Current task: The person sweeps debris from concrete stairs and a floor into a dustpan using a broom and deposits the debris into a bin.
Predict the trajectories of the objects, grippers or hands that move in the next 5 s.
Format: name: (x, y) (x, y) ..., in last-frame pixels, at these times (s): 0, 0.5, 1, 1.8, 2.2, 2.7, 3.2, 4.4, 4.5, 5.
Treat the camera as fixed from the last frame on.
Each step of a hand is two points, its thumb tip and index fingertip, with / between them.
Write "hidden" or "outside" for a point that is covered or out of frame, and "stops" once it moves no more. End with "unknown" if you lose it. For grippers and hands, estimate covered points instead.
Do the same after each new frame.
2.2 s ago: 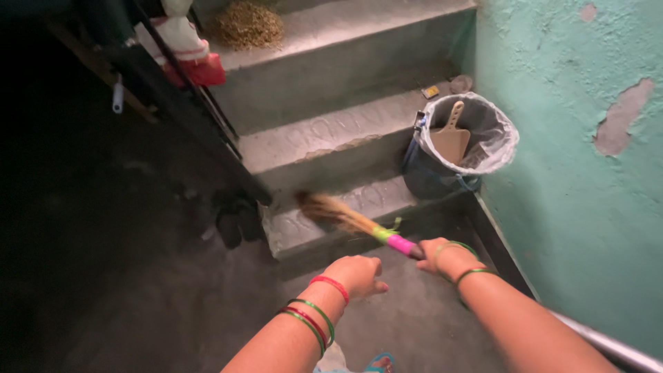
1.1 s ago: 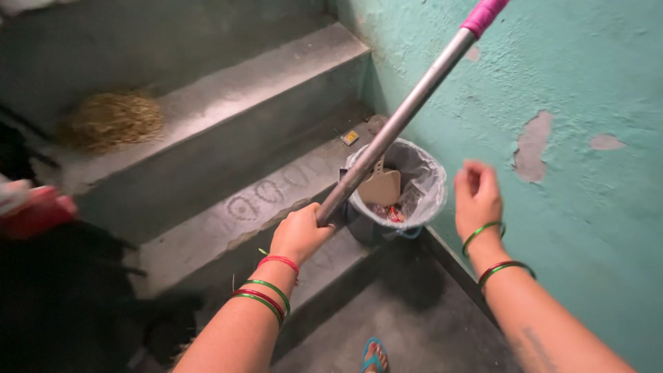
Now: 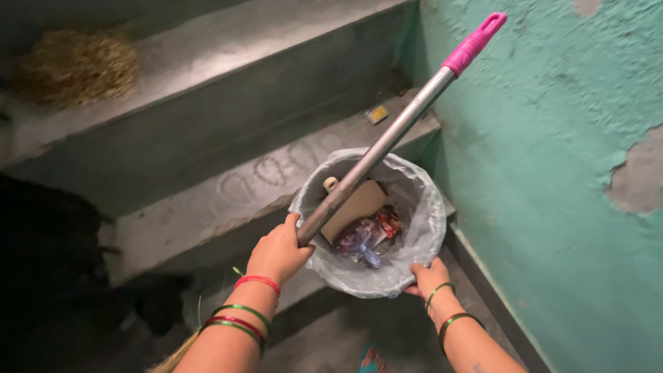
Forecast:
grass broom with metal and pink handle: (292, 245) (171, 303) (120, 336) (161, 337) (208, 343) (159, 314) (136, 338) (204, 316) (236, 318) (382, 320)
blue pedal bin with plastic liner: (371, 225) (293, 265) (249, 274) (201, 308) (170, 248) stops
beige plastic dustpan: (354, 207) (262, 254) (211, 267) (106, 331) outside outside outside outside outside (448, 325)
left hand: (312, 249)/(297, 216) (196, 305)/(183, 281) (144, 337)/(131, 307) (177, 346)/(170, 318) (216, 362)/(216, 332) (169, 315)/(158, 297) (148, 342)/(130, 318) (215, 318)/(200, 282) (248, 324)/(237, 296) (395, 328)/(379, 301)
right hand: (413, 265)/(415, 257) (332, 307)/(336, 299) (289, 317)/(293, 303) (279, 281)/(282, 269) (225, 299)/(215, 284) (256, 278)/(256, 262) (188, 282)/(173, 249) (316, 236)/(313, 228) (369, 229)/(365, 221) (515, 332)/(512, 326)

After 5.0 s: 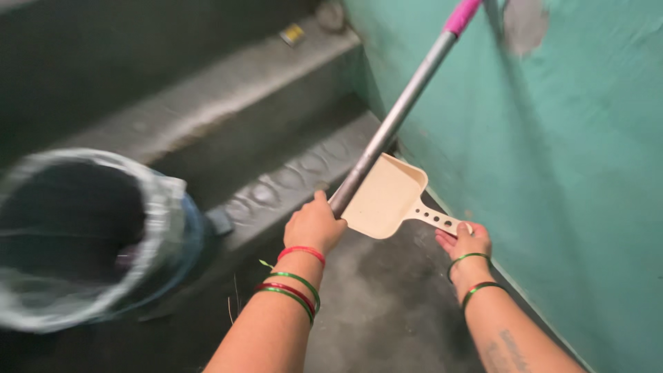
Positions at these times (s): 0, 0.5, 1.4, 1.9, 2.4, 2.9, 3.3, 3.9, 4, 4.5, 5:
grass broom with metal and pink handle: (326, 218) (312, 184) (291, 186) (291, 185) (290, 185) (290, 185) (292, 189) (364, 138) (400, 126) (542, 142) (441, 183)
beige plastic dustpan: (385, 198) (374, 201) (374, 199) (371, 200) (371, 198) (370, 198) (369, 217) stops
left hand: (339, 221)/(323, 203) (319, 187)/(312, 175) (300, 187)/(293, 177) (298, 186)/(291, 178) (299, 185)/(290, 177) (300, 185)/(290, 176) (305, 189)/(292, 181) (383, 151)/(369, 137) (418, 144)/(409, 121) (542, 148)/(528, 151) (428, 184)/(427, 172)
right hand: (464, 223)/(461, 221) (428, 223)/(426, 222) (424, 234)/(421, 231) (419, 237)/(416, 234) (414, 234)/(410, 232) (410, 224)/(429, 232) (390, 207)/(393, 206) (357, 86)/(358, 82) (359, 59)/(364, 52) (562, 87)/(559, 88) (441, 216)/(450, 181)

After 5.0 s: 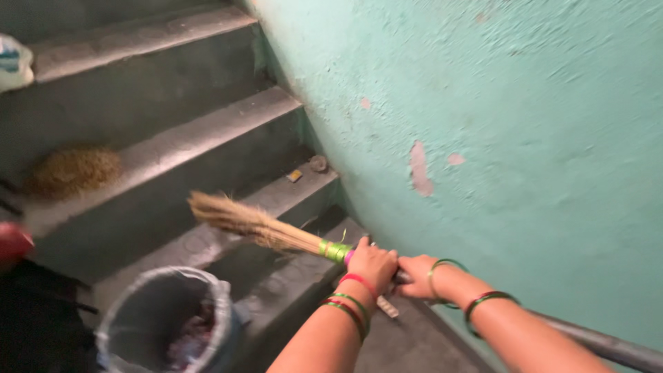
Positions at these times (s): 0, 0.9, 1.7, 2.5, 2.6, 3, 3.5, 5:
grass broom with metal and pink handle: (394, 275) (348, 314) (320, 309) (325, 281) (315, 292) (264, 248) (232, 244) (248, 224)
left hand: (387, 275)/(387, 267) (308, 332)/(306, 308) (291, 336)/(295, 311) (238, 293)/(246, 280) (249, 291)/(253, 279) (271, 243)/(273, 234) (230, 238)/(241, 242) (183, 219)/(204, 227)
right hand: (394, 296)/(398, 273) (339, 319)/(347, 300) (312, 317)/(315, 293) (318, 282)/(328, 273) (308, 295)/(318, 291) (241, 273)/(263, 252) (214, 267)/(232, 253) (243, 214)/(242, 223)

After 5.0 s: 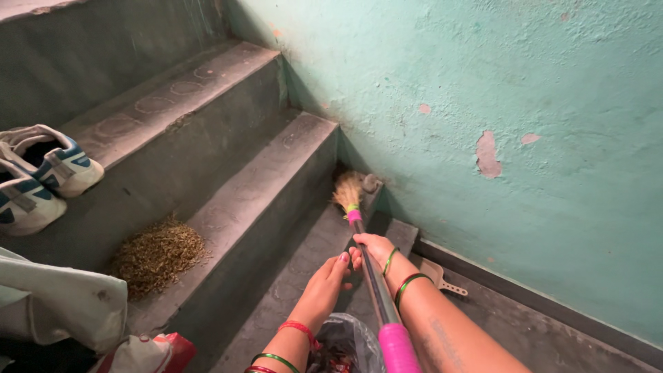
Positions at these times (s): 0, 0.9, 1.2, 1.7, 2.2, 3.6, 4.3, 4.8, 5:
grass broom with metal and pink handle: (363, 243) (366, 243) (423, 262) (485, 263) (506, 240) (492, 243) (470, 231) (462, 243) (404, 243)
left hand: (343, 256)/(351, 258) (343, 251)/(349, 256) (394, 251)/(394, 259) (464, 270)/(454, 278) (507, 261)/(489, 269) (492, 289)/(472, 291) (467, 280)/(453, 286) (469, 276)/(448, 269) (426, 266)/(424, 259)
right hand: (354, 235)/(354, 245) (359, 255)/(364, 246) (432, 290)/(427, 254) (506, 288)/(491, 255) (527, 264)/(508, 232) (509, 265)/(492, 234) (494, 250)/(474, 223) (475, 266)/(468, 239) (403, 255)/(397, 250)

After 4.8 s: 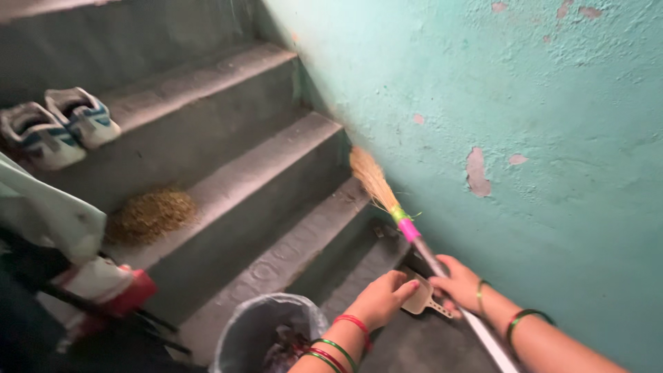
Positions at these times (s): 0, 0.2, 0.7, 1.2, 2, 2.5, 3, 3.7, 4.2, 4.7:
grass broom with metal and pink handle: (428, 257) (367, 245) (317, 261) (319, 268) (318, 268) (343, 286) (325, 283) (324, 273) (339, 247) (338, 243)
left hand: (414, 283)/(403, 277) (369, 263)/(376, 259) (286, 292)/(293, 282) (277, 307)/(280, 297) (283, 301)/(283, 282) (302, 324)/(309, 306) (302, 305)/(304, 300) (309, 287)/(308, 300) (309, 271)/(312, 263) (284, 264)/(287, 259)
right hand: (433, 281)/(436, 255) (363, 255)/(361, 251) (309, 266)/(313, 267) (311, 268)/(306, 279) (312, 272)/(316, 274) (340, 289)/(354, 283) (322, 292)/(335, 280) (323, 281)/(332, 275) (329, 252)/(333, 253) (333, 243)/(332, 250)

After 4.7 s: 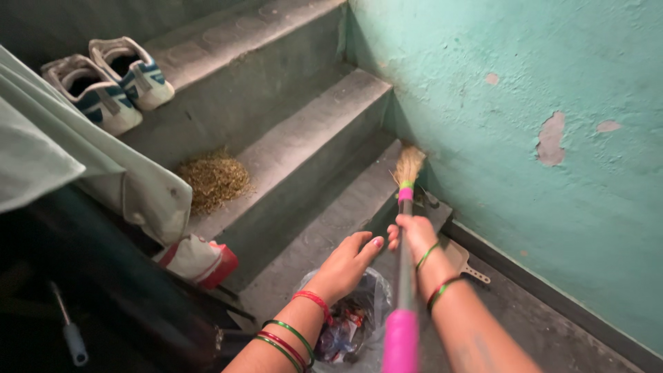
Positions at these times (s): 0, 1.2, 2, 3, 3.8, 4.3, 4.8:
grass broom with metal and pink handle: (406, 216) (412, 237) (438, 255) (516, 299) (537, 349) (561, 332) (551, 313)
left hand: (377, 241)/(368, 234) (389, 254)/(384, 249) (432, 287)/(418, 268) (561, 332)/(528, 315) (618, 371)/(579, 356) (610, 359)/(576, 339) (581, 332)/(552, 318)
right hand: (400, 215)/(398, 222) (405, 234)/(404, 240) (432, 267)/(439, 258) (529, 324)/(534, 315) (560, 363)/(551, 355) (591, 350)/(561, 318) (573, 337)/(563, 311)

